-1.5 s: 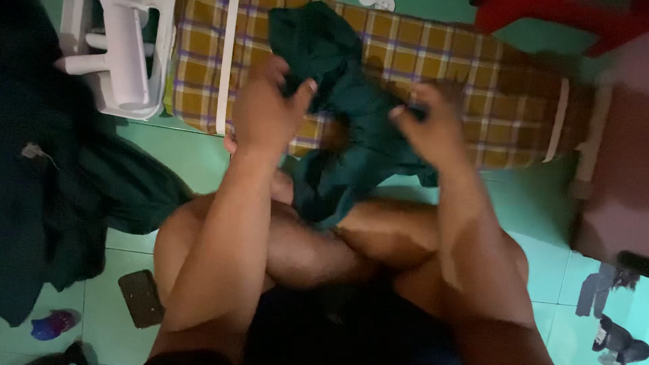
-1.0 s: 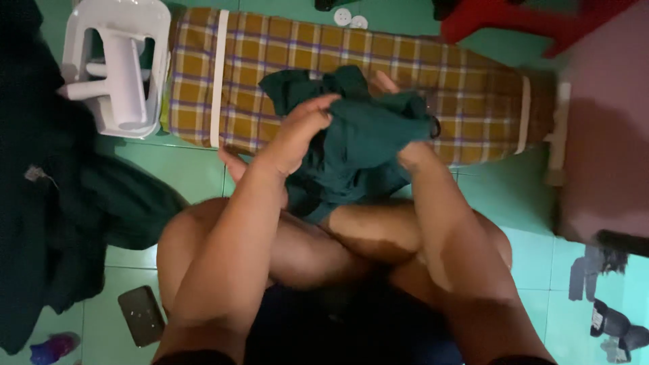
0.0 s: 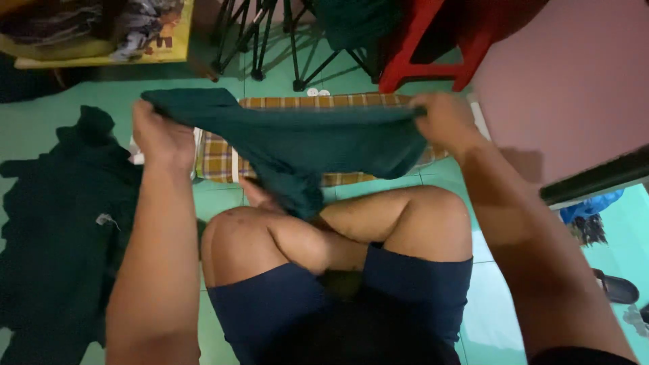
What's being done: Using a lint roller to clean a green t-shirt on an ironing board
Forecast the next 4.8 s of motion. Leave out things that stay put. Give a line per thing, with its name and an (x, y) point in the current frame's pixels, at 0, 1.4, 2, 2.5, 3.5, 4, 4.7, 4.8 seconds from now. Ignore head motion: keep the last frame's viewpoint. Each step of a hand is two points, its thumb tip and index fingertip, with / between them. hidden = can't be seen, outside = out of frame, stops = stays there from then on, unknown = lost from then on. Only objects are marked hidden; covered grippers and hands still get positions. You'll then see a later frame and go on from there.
dark green t-shirt: (299, 142) (318, 213) (315, 224) (316, 216) (331, 223) (337, 209) (338, 198) (340, 196)
left hand: (151, 96)/(162, 90) (327, 254)/(325, 241) (322, 262)/(308, 265) (304, 232)/(306, 232) (309, 220)/(310, 217) (304, 216)/(301, 210) (313, 213)/(311, 209) (300, 197)/(303, 193)
right hand: (418, 121)/(412, 111) (407, 222)/(416, 235) (390, 249)/(402, 252) (429, 206)/(442, 188) (386, 196)/(386, 195) (399, 184)/(391, 181) (393, 196)/(390, 171) (389, 196)/(392, 174)

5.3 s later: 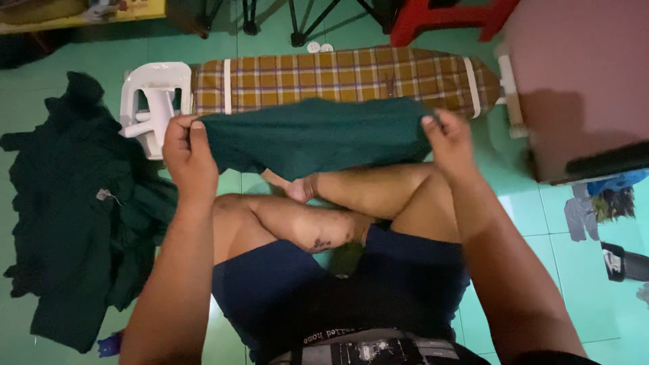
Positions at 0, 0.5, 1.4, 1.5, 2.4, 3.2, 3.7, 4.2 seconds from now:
dark green t-shirt: (314, 137) (365, 137) (363, 168) (368, 170) (370, 166) (331, 52) outside (320, 31)
left hand: (193, 124)/(202, 125) (286, 142)/(290, 134) (362, 160)/(364, 149) (361, 170)/(350, 170) (324, 187)/(323, 182) outside outside outside
right hand: (429, 118)/(423, 125) (432, 76)/(428, 68) (414, 165)/(402, 163) (420, 159)/(407, 156) (439, 114)/(426, 107) outside outside outside

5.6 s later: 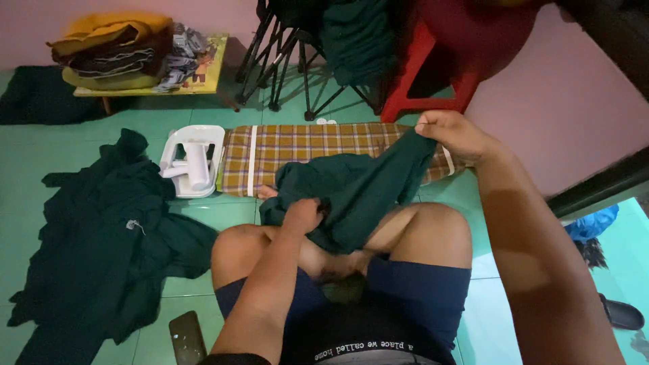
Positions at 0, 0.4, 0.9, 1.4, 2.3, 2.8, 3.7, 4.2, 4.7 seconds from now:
dark green t-shirt: (355, 193) (353, 192) (333, 151) (320, 75) (323, 197) (327, 198) (319, 167) (305, 157) (312, 155)
left hand: (324, 214)/(319, 207) (325, 220)/(315, 209) (229, 124)/(232, 130) outside (179, 199)/(174, 210) (226, 183)/(221, 190) (303, 149)/(295, 141) (353, 178)/(349, 162) (352, 181)/(349, 162)
right hand: (415, 126)/(418, 135) (417, 128)/(422, 138) (433, 97)/(434, 97) outside (453, 181)/(456, 187) (400, 168)/(398, 173) (379, 162)/(391, 164) (387, 139)/(385, 160) (415, 134)/(425, 148)

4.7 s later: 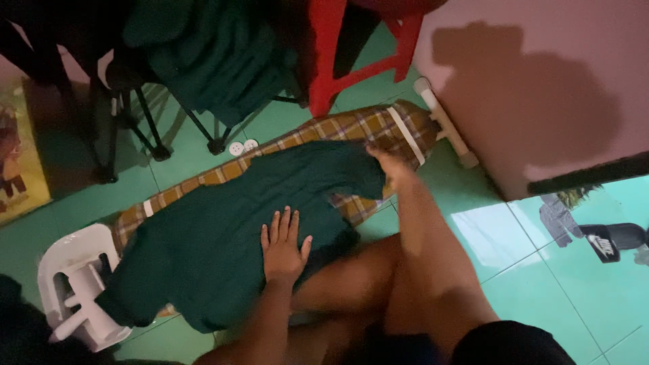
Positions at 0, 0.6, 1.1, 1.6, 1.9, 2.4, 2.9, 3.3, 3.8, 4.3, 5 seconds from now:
dark green t-shirt: (243, 231) (243, 232) (242, 231) (242, 231) (242, 231) (242, 231) (248, 232) (269, 226) (272, 217) (269, 223) (281, 217)
black-handled scissors: hidden (388, 156) (392, 154) (409, 166) (407, 163) (393, 160) hidden hidden hidden hidden hidden
left hand: (309, 237)/(295, 212) (310, 236)/(297, 213) (310, 236)/(296, 213) (311, 234)/(296, 211) (311, 234)/(298, 211) (313, 236)/(299, 212) (310, 235)/(296, 211) (191, 224)/(182, 214) (178, 212)/(150, 201) (254, 190)/(242, 171) (216, 214)/(185, 201)
right hand: (366, 147)/(382, 148) (393, 148)/(386, 155) (396, 152)/(399, 146) (413, 161)/(413, 165) (407, 154)/(412, 150) (387, 165)/(402, 157) (342, 169)/(354, 159) (376, 142)/(382, 137) (387, 96)/(406, 94) (262, 199)/(249, 175) (324, 167)/(335, 135)

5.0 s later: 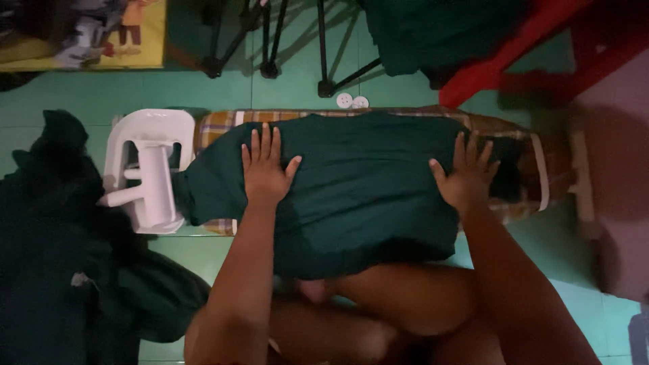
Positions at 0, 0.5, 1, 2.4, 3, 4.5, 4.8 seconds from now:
dark green t-shirt: (355, 191) (343, 193) (337, 187) (337, 187) (329, 186) (345, 181) (350, 181)
black-handled scissors: hidden hidden hidden (526, 166) (491, 162) (522, 157) (548, 177)
white lint roller: (152, 189) (152, 189) (151, 184) (291, 165) stops
left hand: (300, 158)/(275, 129) (234, 209)/(211, 183) (177, 212)/(148, 215) (462, 181)/(447, 169) (476, 157)/(468, 156) (486, 168)/(480, 170) (505, 169)/(511, 156)
right hand: (432, 162)/(461, 134) (452, 187)/(487, 167) (478, 193)/(479, 211) (508, 167)/(496, 167) (477, 161)/(479, 161) (515, 150)/(519, 152) (507, 152)/(506, 161)

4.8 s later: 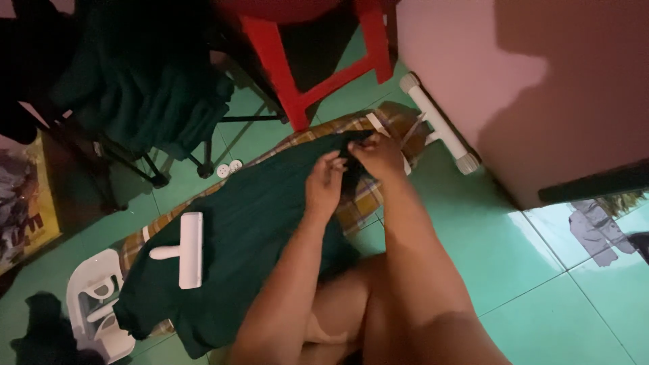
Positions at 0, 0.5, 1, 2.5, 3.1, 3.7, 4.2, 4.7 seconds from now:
dark green t-shirt: (256, 233) (259, 231) (258, 237) (271, 238) (270, 235) (279, 235) (272, 235) (274, 234)
left hand: (336, 166)/(336, 153) (281, 277)/(261, 248) (262, 305)/(258, 303) (250, 220)/(232, 202) (249, 220)/(232, 202) (250, 221)/(230, 202) (246, 221)/(229, 203) (254, 224)/(235, 203)
right hand: (347, 146)/(362, 148) (367, 143)/(384, 145) (326, 158)/(333, 152) (294, 171)/(299, 136) (324, 161)/(339, 135) (234, 178)/(232, 163) (218, 191)/(209, 172) (327, 174)/(340, 144)

